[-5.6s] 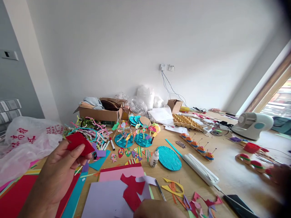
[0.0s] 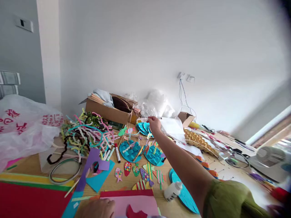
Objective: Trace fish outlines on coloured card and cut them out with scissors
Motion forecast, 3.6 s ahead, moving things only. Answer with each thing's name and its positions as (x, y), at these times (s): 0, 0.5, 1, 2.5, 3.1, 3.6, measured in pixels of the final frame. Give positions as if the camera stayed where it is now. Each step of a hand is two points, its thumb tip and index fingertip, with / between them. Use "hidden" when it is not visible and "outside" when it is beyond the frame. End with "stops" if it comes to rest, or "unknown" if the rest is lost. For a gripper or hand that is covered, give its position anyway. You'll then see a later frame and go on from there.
small bottle of yellowish glue: (143, 120) (136, 132) (117, 154) (123, 157) stops
right hand: (148, 117)/(149, 116) (140, 125)/(140, 123) (117, 150)/(118, 147) outside outside outside

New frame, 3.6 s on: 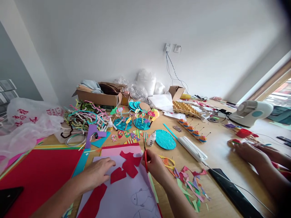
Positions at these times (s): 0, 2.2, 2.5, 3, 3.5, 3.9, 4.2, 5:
red-handled scissors: (146, 159) (141, 157) (142, 156) (144, 157) (143, 157) (140, 162) (136, 162) (133, 163)
long wavy red card piece: (93, 202) (93, 202) (93, 202) (93, 202) (93, 202) (93, 202) (91, 207) (108, 187)
jagged red card offcut: (130, 158) hidden (133, 159) (108, 131) (94, 136) stops
right hand: (143, 161)/(144, 160) (142, 163)/(139, 155) (142, 160)/(140, 154) (144, 156)/(142, 154) (143, 157)/(141, 156) (141, 166)/(138, 163) (140, 171)/(135, 162) (137, 174)/(133, 161)

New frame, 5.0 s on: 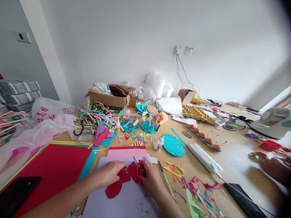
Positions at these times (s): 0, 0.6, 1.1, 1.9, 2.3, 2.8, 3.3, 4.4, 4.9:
red-handled scissors: (139, 166) (136, 166) (149, 164) (130, 171) (131, 171) (129, 170) (138, 170) (153, 171) (172, 170)
small red card piece: (124, 176) (124, 176) (124, 176) (128, 182) (127, 181) (126, 181) (130, 177) (151, 179) (146, 177)
rectangular red card piece: (134, 173) (133, 176) (140, 169) (129, 186) (129, 184) (128, 184) (132, 179) (146, 181) (141, 179)
long wavy red card piece: (115, 187) (118, 167) (119, 165) (116, 165) (115, 168) (114, 160) (118, 168) (146, 172) (142, 171)
left hand: (125, 176)/(126, 171) (121, 159)/(121, 157) (122, 157)/(122, 158) (119, 157)/(119, 157) (118, 159)/(118, 160) (116, 151)/(117, 152) (122, 158)/(122, 159) (147, 176)/(145, 172) (141, 174)/(139, 174)
right hand: (142, 178)/(139, 164) (139, 175)/(136, 169) (144, 170)/(144, 166) (135, 184)/(129, 174) (136, 181)/(132, 177) (134, 182)/(128, 172) (135, 178)/(136, 171) (152, 174)/(153, 169) (167, 168)/(169, 168)

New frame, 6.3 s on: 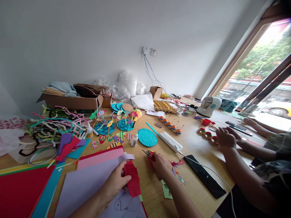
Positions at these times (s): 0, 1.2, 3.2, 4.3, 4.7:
red-handled scissors: (150, 156) (140, 170) (122, 158) (98, 159) (99, 158)
lilac card with fish outlines: (100, 191) (106, 194) hidden (49, 106) (57, 108)
small red card piece: (132, 178) hidden (141, 162) stops
rectangular red card piece: (133, 180) hidden (141, 162) stops
left hand: (134, 176)/(133, 167) (105, 168)/(106, 163) unknown
right hand: (154, 160)/(152, 159) (140, 176)/(143, 175) (110, 155)/(112, 163) (92, 164)/(100, 171) (96, 164)/(103, 169)

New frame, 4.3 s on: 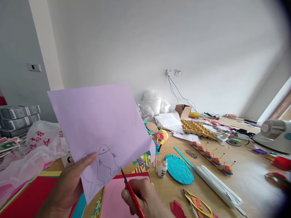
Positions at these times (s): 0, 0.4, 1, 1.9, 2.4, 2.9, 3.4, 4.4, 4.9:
red-handled scissors: (129, 188) (130, 188) (130, 187) (131, 185) (134, 184) (133, 184) (135, 183) (136, 183) (133, 197)
lilac card with fish outlines: (100, 129) (104, 131) (105, 131) (108, 134) (107, 134) (104, 133) (107, 134) (111, 136) (96, 129)
left hand: (99, 152)/(100, 146) (100, 155)/(99, 145) (102, 153)/(102, 143) (105, 155)/(107, 147) (109, 156)/(110, 146) (110, 157)/(109, 149) (113, 159)/(111, 151) (113, 161)/(112, 149) (99, 157)/(96, 152)
right hand: (123, 193)/(131, 206) (127, 195)/(134, 205) (126, 196)/(137, 203) (122, 189)/(129, 200) (128, 184)/(124, 199) (128, 181)/(125, 196) (129, 180)/(126, 197) (125, 181)/(128, 197) (135, 210)/(141, 213)

